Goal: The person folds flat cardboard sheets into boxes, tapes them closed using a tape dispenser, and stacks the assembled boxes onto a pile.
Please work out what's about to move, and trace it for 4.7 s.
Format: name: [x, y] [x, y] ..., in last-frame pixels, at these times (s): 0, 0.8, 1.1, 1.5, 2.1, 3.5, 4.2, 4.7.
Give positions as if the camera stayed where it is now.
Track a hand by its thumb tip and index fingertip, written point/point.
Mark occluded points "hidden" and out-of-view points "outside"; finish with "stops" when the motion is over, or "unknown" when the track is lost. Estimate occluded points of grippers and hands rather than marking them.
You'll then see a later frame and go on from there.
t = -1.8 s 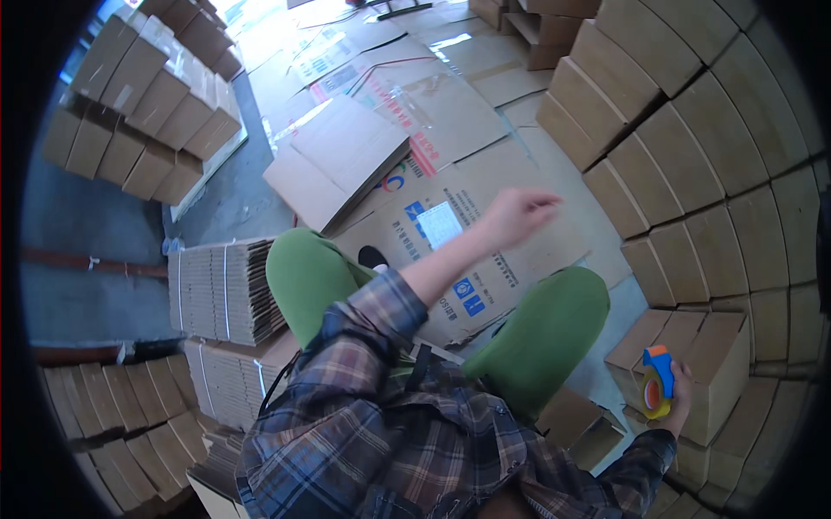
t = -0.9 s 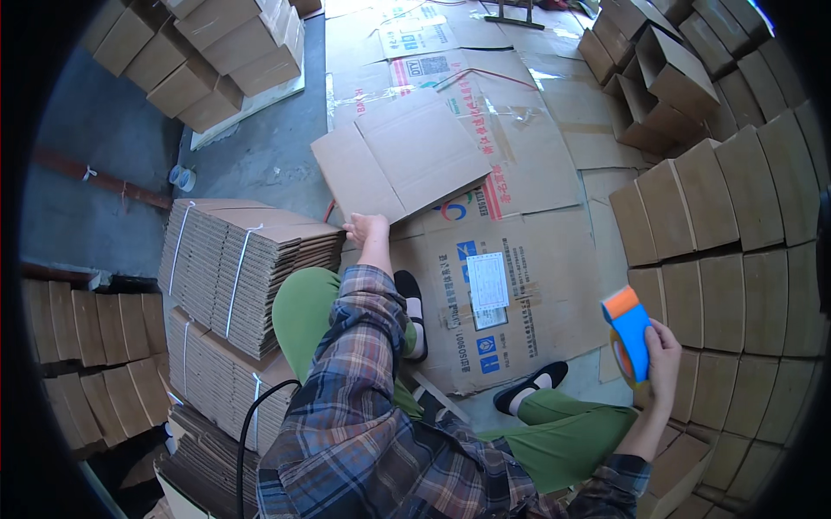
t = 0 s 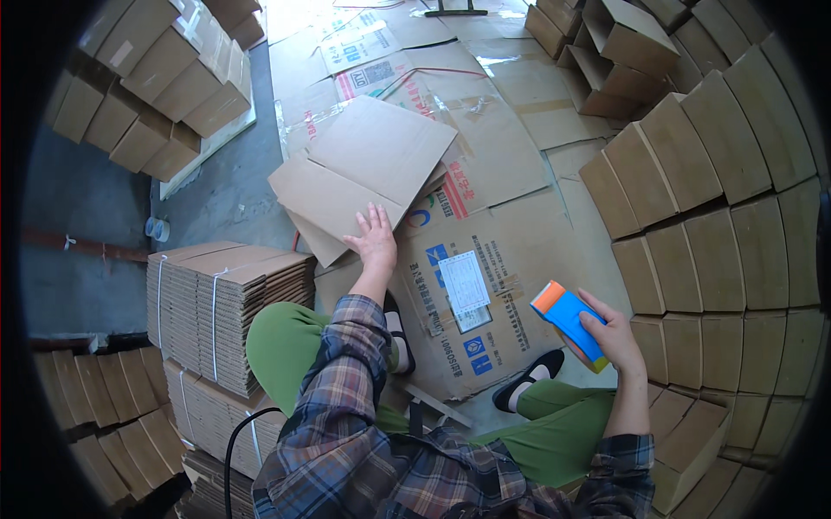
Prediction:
blue and orange tape dispenser: [571, 324] [571, 325] [545, 344] [522, 352] [522, 355] [570, 333] [562, 331] [540, 331]
brown cardboard box: [364, 169] [494, 308] [517, 322] [515, 335] [506, 320] [507, 306] [490, 300] [488, 295]
left hand: [381, 232]/[377, 203] [461, 368]/[456, 331] [489, 377]/[477, 335] [496, 347]/[480, 309] [499, 277]/[500, 247] [493, 327]/[493, 304] [517, 260]/[499, 246] [507, 249]/[509, 258]
right hand: [583, 315]/[581, 290] [573, 311]/[571, 304] [525, 329]/[535, 322] [491, 331]/[510, 323] [493, 332]/[506, 330] [540, 291]/[546, 301] [528, 287]/[534, 299] [511, 298]/[534, 303]

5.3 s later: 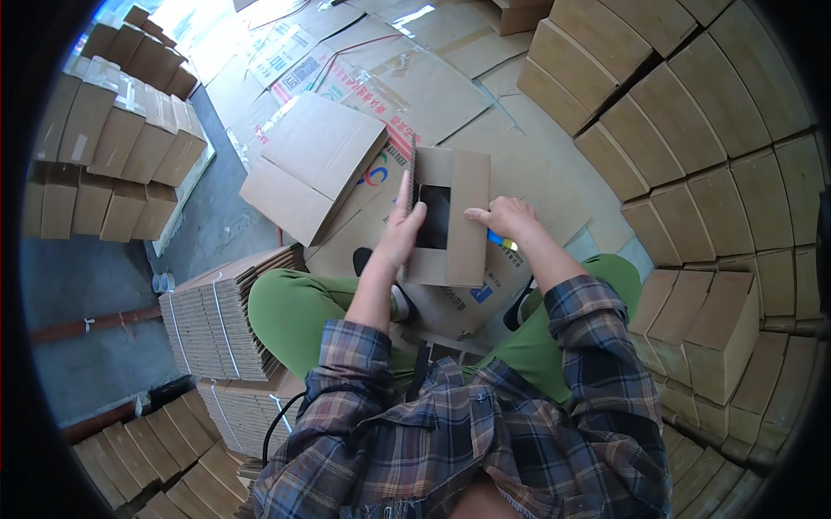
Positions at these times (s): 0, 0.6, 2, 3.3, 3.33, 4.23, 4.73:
blue and orange tape dispenser: [503, 237] [502, 241] [506, 241] [436, 180] [436, 179] [431, 182] [445, 184]
brown cardboard box: [447, 217] [445, 220] [444, 222] [444, 233] stops
left hand: [423, 206]/[403, 173] [458, 218]/[432, 185] [452, 229]/[441, 198] [393, 214]/[409, 213] [380, 207]/[406, 211] [381, 179]/[389, 183] [382, 177]/[390, 184]
right hand: [464, 213]/[494, 215] [468, 222]/[493, 219] [467, 230]/[494, 229] [441, 158]/[440, 158] [440, 158]/[439, 159] [440, 164]/[438, 162] [443, 166]/[446, 166]

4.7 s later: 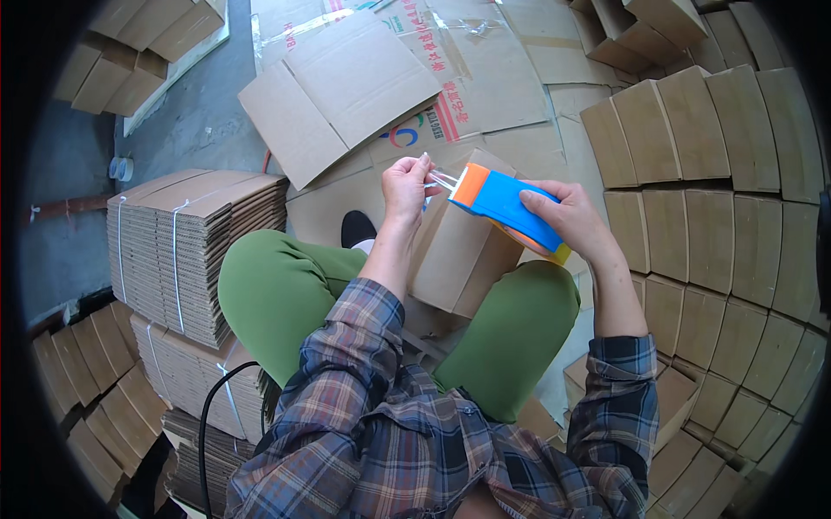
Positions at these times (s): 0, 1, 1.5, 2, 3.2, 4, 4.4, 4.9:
blue and orange tape dispenser: [510, 210] [506, 212] [517, 206] [583, 252] [549, 250] [537, 307] [530, 303] [526, 299]
brown cardboard box: [465, 239] [465, 239] [476, 233] hidden [483, 235] [487, 249] stops
left hand: [425, 154]/[431, 164] [423, 185]/[426, 195] [492, 296]/[514, 255] unknown
right hand: [524, 195]/[517, 188] [503, 190]/[529, 203] [499, 190]/[526, 193] [598, 258]/[596, 252] [547, 245]/[558, 239] [557, 314]/[553, 306] [543, 308]/[544, 301] [533, 298]/[545, 301]

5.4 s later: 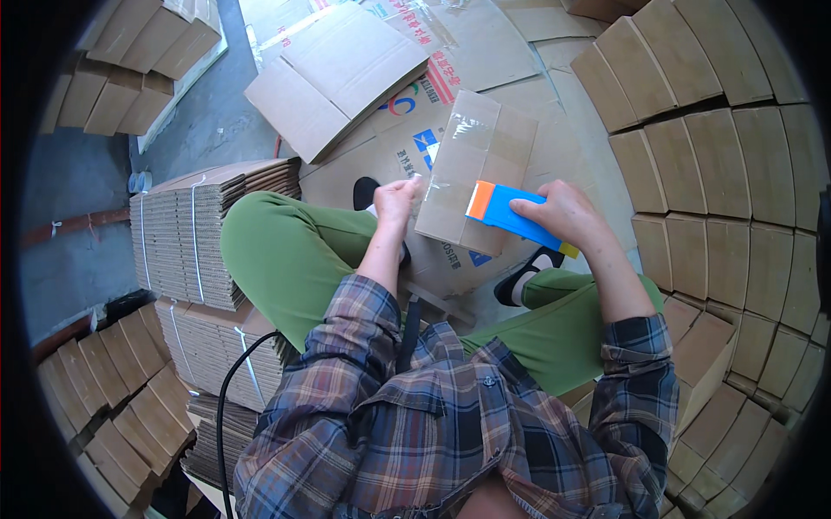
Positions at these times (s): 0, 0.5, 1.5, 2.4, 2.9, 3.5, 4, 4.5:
blue and orange tape dispenser: [521, 217] [519, 214] [596, 253] [525, 227] [518, 217] [536, 138] [564, 158] [543, 208]
brown cardboard box: [476, 171] [476, 173] hidden [490, 172] [475, 171] [493, 192] stops
left hand: [416, 178]/[416, 184] [410, 169]/[434, 175] unknown
right hand: [516, 206]/[542, 215] [514, 202]/[539, 210] [602, 255]/[607, 252] [505, 210]/[508, 207] [511, 205]/[524, 206] [514, 155]/[531, 146] [576, 157]/[586, 164] [561, 203]/[561, 210]

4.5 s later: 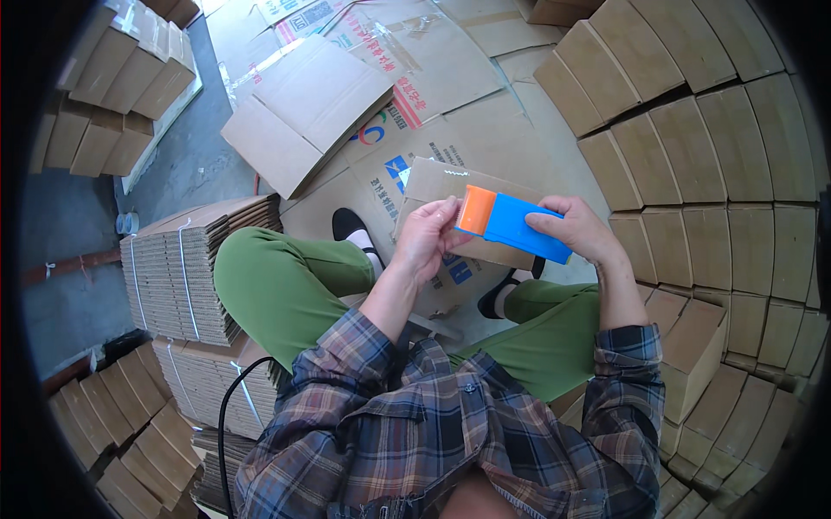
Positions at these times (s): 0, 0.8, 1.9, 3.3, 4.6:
blue and orange tape dispenser: [514, 224] [489, 217] [466, 208] [563, 237] [543, 247]
brown cardboard box: [470, 211] [470, 211] [470, 211] [498, 214] [493, 212]
left hand: [445, 193]/[463, 202] [365, 176]/[368, 184] [373, 190]/[390, 194] [526, 274]/[522, 211] [524, 276]/[528, 221]
right hand: [530, 218]/[532, 224] [490, 208]/[511, 214] [465, 193]/[491, 192] [566, 237]/[572, 234] [533, 235]/[536, 229]

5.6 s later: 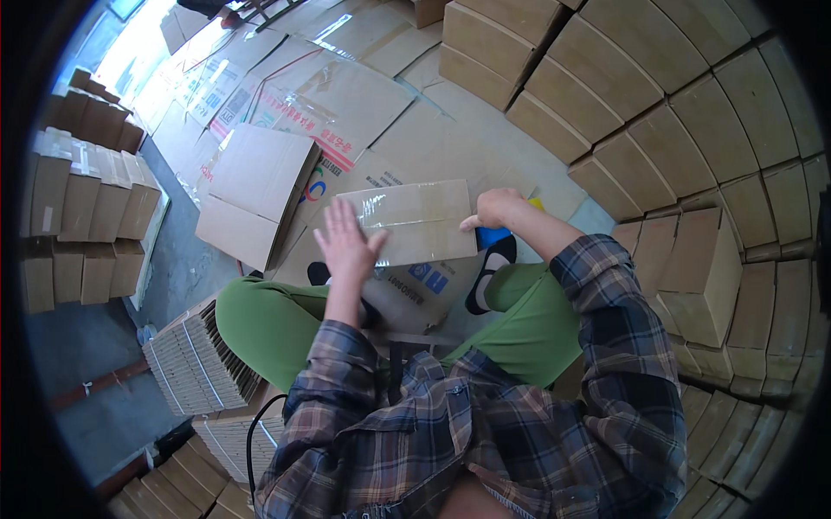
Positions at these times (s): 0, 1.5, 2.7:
blue and orange tape dispenser: [506, 226] [726, 380] [713, 362]
brown cardboard box: [405, 223] [745, 288] [751, 266]
left hand: [392, 235]/[354, 200] [708, 310]/[736, 262] [692, 317]/[708, 293]
right hand: [464, 231]/[487, 212] [734, 369]/[737, 373] [725, 356]/[731, 351]

